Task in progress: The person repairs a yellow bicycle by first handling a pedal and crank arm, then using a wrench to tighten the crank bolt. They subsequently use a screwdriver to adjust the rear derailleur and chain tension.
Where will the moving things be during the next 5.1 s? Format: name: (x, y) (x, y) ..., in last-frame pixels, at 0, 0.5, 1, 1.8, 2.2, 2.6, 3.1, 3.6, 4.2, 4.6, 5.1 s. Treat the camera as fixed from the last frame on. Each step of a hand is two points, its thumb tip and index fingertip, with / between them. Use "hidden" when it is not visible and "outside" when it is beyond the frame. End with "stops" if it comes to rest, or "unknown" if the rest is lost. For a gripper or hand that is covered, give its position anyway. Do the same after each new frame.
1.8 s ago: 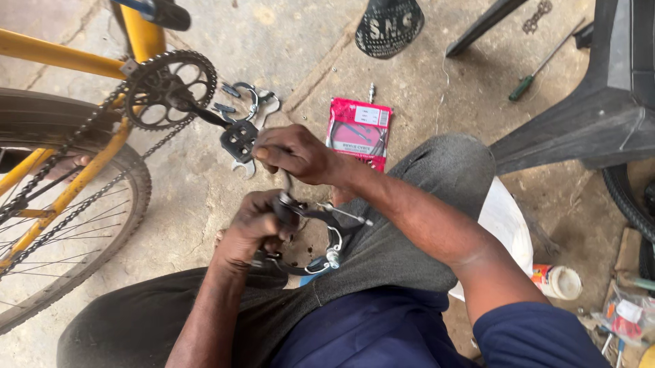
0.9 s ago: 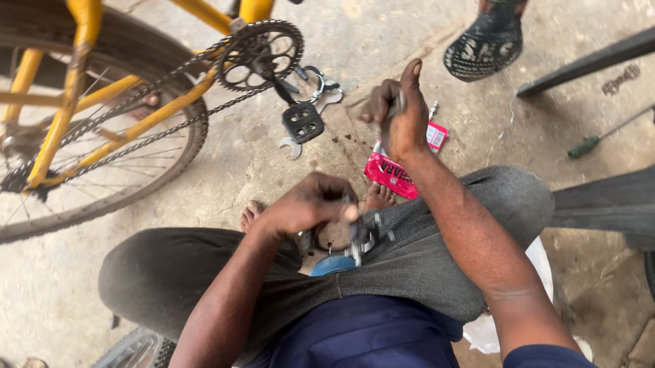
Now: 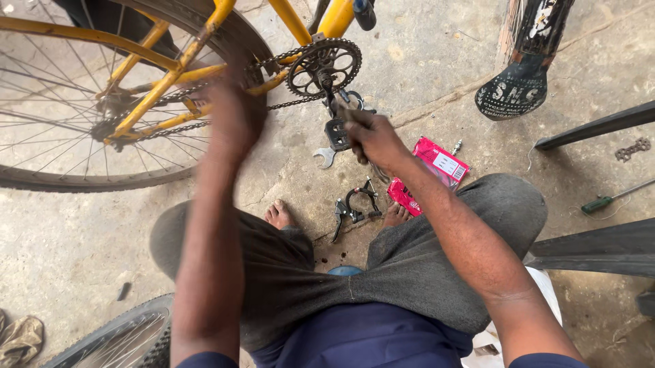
long offset ring spanner: (356, 135) (318, 69) (268, 55) (256, 77) (251, 65) (254, 45) (278, 18) (241, 53) (248, 60) (264, 50) (244, 81)
left hand: (243, 93)/(230, 49) outside outside outside outside outside outside outside outside outside outside
right hand: (349, 124)/(343, 110) (316, 67)/(306, 51) (258, 33)/(247, 14) (237, 40)/(232, 39) (238, 67)/(249, 30) (240, 43)/(235, 13) outside (229, 46)/(219, 27) (228, 38)/(218, 14) (243, 28)/(237, 11) (231, 73)/(241, 52)

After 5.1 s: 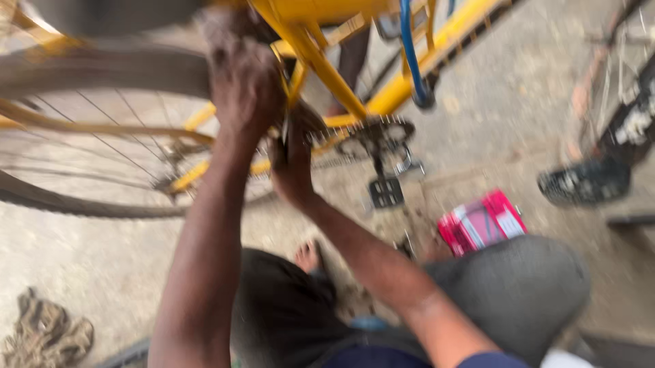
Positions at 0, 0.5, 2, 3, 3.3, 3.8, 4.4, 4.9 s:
long offset ring spanner: (285, 138) (450, 163) (367, 126) (337, 125) (331, 126) (320, 125) (304, 109) (306, 84)
left hand: (265, 52)/(256, 49) (402, 145)/(413, 134) (425, 270)/(413, 248) (364, 324)/(362, 324) (366, 322)/(364, 319) (398, 366)/(399, 367) (385, 367)/(386, 365) (355, 365)/outside
right hand: (273, 131)/(284, 110) (478, 212)/(463, 163) (356, 186)/(333, 162) (335, 206)/(308, 183) (331, 213)/(303, 189) (325, 205)/(295, 187) (321, 190)/(299, 171) (314, 171)/(317, 158)

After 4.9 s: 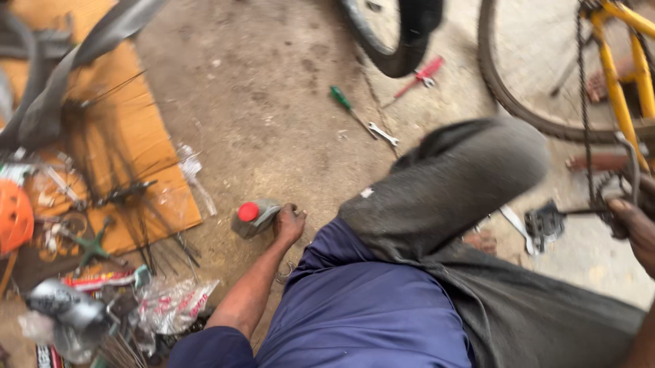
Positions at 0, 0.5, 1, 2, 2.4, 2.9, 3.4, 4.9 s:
long offset ring spanner: (635, 174) (563, 210) (536, 229) (427, 216) stops
red-handled screwdriver: (414, 81) (414, 81) (414, 81) (410, 90) (573, 75) outside outside outside
small open-ended wrench: (383, 134) (383, 134) (383, 103) (417, 115) outside hidden hidden outside
left hand: (307, 211)/(296, 207) (348, 155)/(345, 145) (356, 120)/(357, 117) (384, 115)/(386, 114) (507, 126)/(522, 124) (625, 209)/(623, 211) outside outside
right hand: (602, 196)/(606, 197) (565, 214)/(580, 189) (547, 215)/(561, 196) (534, 223)/(547, 197) (583, 222)/(632, 190) outside outside (637, 246)/(612, 255)

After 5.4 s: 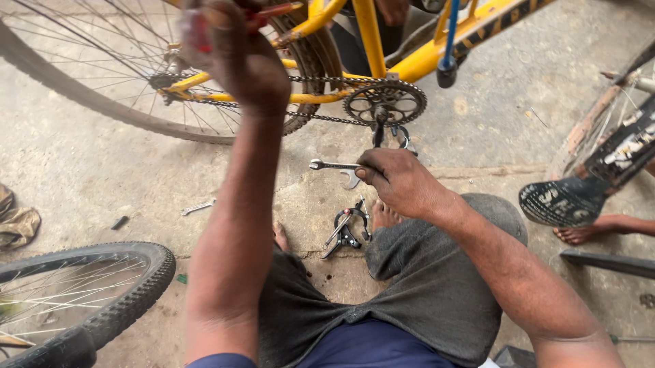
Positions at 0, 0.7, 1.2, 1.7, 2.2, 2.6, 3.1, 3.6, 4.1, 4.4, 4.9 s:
red-handled screwdriver: (246, 20) (271, 50) (285, 50) (279, 45) (264, 40) (293, 53) (285, 38) (307, 47) (310, 55) (310, 50) (317, 48)
small open-ended wrench: (346, 167) (344, 162) (350, 163) (355, 159) (359, 145) (361, 142) (369, 42) (399, 20) (340, 38) hidden hidden
left hand: (212, 13)/(229, 0) (255, 80)/(278, 62) (292, 89)/(306, 58) (273, 70)/(290, 62) (245, 65)/(265, 59) (305, 88)/(308, 78) (295, 72)/(298, 71) (324, 93)/(319, 84) (334, 101)/(322, 91) (338, 98)/(324, 88) (344, 96)/(329, 87)
right hand: (358, 173)/(361, 169) (358, 167)/(360, 166) (362, 166)/(364, 165) (367, 164)/(368, 161) (373, 152)/(372, 149) (376, 147)/(371, 146) (378, 59)/(372, 65) (400, 24)/(401, 16) (344, 40)/(343, 43) (331, 33)/(327, 33) (320, 38)/(313, 41)

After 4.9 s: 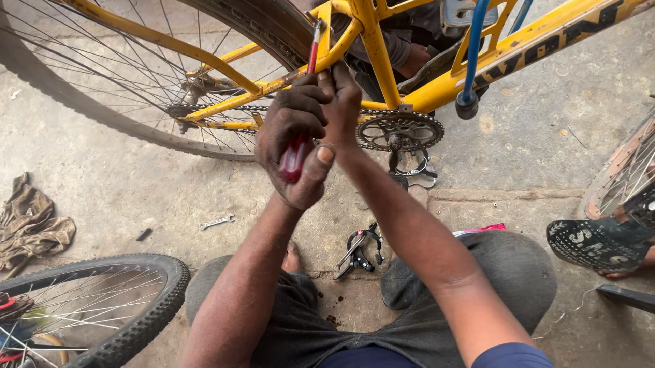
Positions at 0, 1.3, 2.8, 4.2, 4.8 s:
red-handled screwdriver: (305, 97) (297, 101) (285, 98) (276, 91) (274, 82)
left hand: (330, 149)/(321, 131) (296, 162)/(286, 100) (278, 130)/(275, 101) (268, 114)/(269, 91) (276, 117)/(269, 90)
right hand: (322, 67)/(315, 70) (325, 72)/(334, 52) (326, 72)/(332, 53) (351, 76)/(343, 80) (353, 50)/(352, 63)

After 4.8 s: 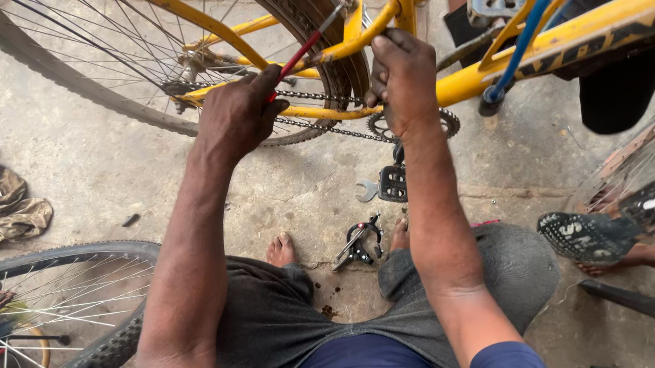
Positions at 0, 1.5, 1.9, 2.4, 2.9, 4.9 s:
red-handled screwdriver: (287, 68) (291, 82) (291, 81) (291, 80) (290, 77) (325, 204)
small open-ended wrench: hidden (374, 80) (366, 73) (363, 72) (351, 72) (343, 78)
right hand: (377, 41)/(375, 55) (367, 81)/(364, 67) (357, 84)/(365, 58) (356, 83)/(365, 54) (344, 79)/(354, 52) (332, 69)/(349, 48)

